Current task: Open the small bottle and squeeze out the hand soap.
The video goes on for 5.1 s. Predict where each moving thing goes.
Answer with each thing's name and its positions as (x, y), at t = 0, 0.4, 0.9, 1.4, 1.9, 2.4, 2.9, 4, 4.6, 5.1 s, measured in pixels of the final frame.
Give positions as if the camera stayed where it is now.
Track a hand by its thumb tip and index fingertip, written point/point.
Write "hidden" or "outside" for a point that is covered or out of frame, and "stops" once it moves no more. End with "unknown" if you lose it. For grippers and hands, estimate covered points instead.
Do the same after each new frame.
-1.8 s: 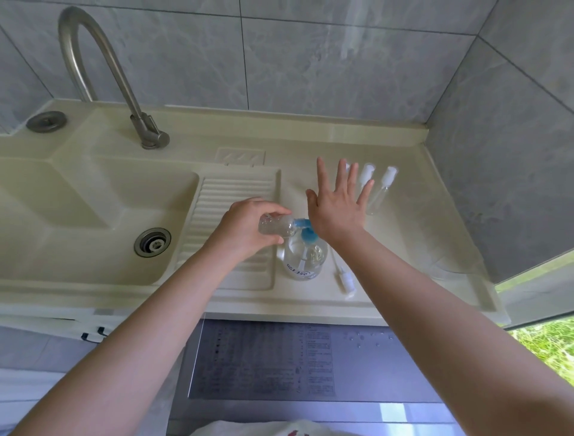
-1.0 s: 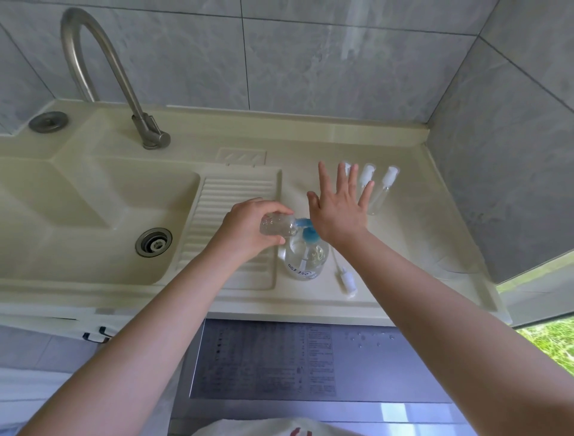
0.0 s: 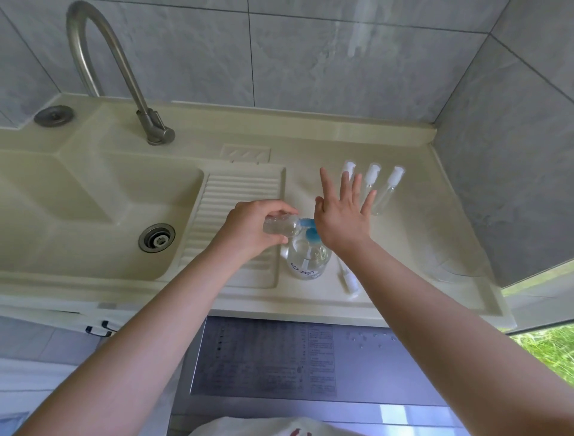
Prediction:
right hand: (323, 196)/(326, 165) (321, 192)/(325, 163) (317, 193)/(324, 167) (319, 183)/(328, 150) (316, 186)/(324, 154) (315, 191)/(322, 164) (316, 194)/(321, 171) (319, 187)/(324, 159) (319, 194)/(321, 166) (318, 186)/(322, 156)

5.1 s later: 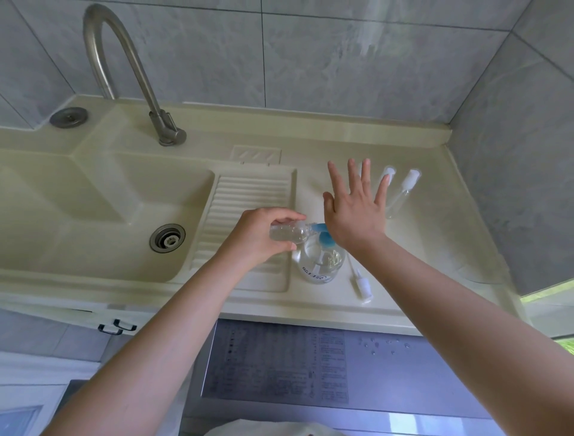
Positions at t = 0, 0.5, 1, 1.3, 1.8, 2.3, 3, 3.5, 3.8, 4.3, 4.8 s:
right hand: (331, 190)/(336, 160) (332, 190)/(339, 155) (332, 195)/(337, 158) (332, 190)/(342, 154) (332, 197)/(328, 164) (331, 200)/(327, 169) (334, 199)/(336, 169) (333, 197)/(339, 165) (333, 199)/(333, 167) (330, 196)/(330, 167) (330, 192)/(336, 159)

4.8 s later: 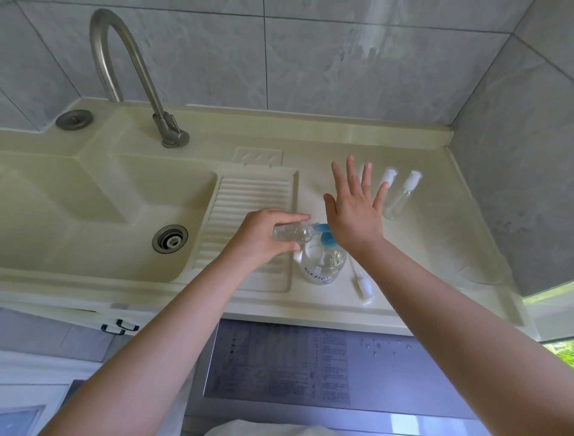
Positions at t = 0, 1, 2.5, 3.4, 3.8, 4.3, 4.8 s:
right hand: (332, 193)/(338, 160) (327, 197)/(332, 167) (332, 191)/(338, 160) (331, 197)/(332, 171) (331, 187)/(338, 158) (335, 192)/(339, 165) (330, 194)/(337, 165)

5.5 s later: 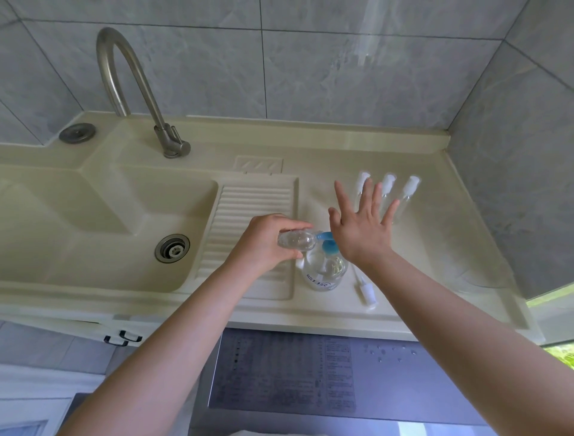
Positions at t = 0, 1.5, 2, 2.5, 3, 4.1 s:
right hand: (334, 207)/(339, 178) (338, 198)/(343, 167) (334, 201)/(338, 169) (334, 196)/(338, 161) (334, 194)/(340, 160) (331, 200)/(338, 171)

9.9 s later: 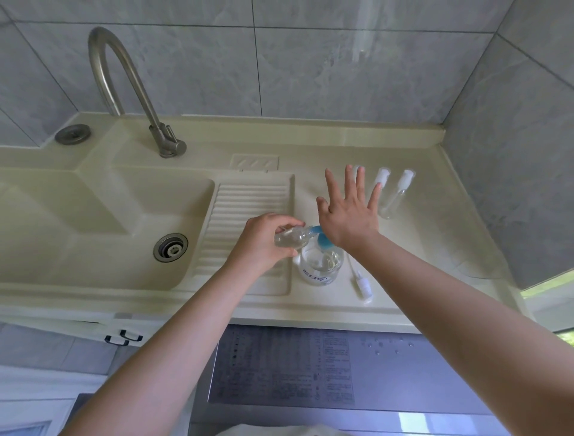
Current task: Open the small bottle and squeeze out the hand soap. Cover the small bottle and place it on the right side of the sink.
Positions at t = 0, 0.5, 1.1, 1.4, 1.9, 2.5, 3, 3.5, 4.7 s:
small clear plastic bottle: (291, 237) (291, 238) (286, 252) (291, 259) (295, 262) (297, 248) (283, 225) (277, 219) (304, 241)
white pump cap with dip tube: (363, 285) (363, 285) (363, 285) (363, 285) (365, 279) (375, 197) (391, 162) (394, 152) (331, 189)
left hand: (297, 255)/(304, 223) (298, 254)/(302, 226) (299, 255)/(290, 228) (306, 262)/(293, 234) (308, 265)/(296, 235) (311, 246)/(291, 220) (301, 226)/(274, 207) (297, 226)/(271, 205) (324, 238)/(313, 203)
right hand: (324, 195)/(331, 168) (323, 195)/(329, 171) (365, 223)/(364, 200) (358, 272)/(366, 258) (359, 286)/(368, 270) (362, 197)/(378, 188) (375, 167)/(381, 147) (383, 155)/(387, 136) (340, 199)/(315, 185)

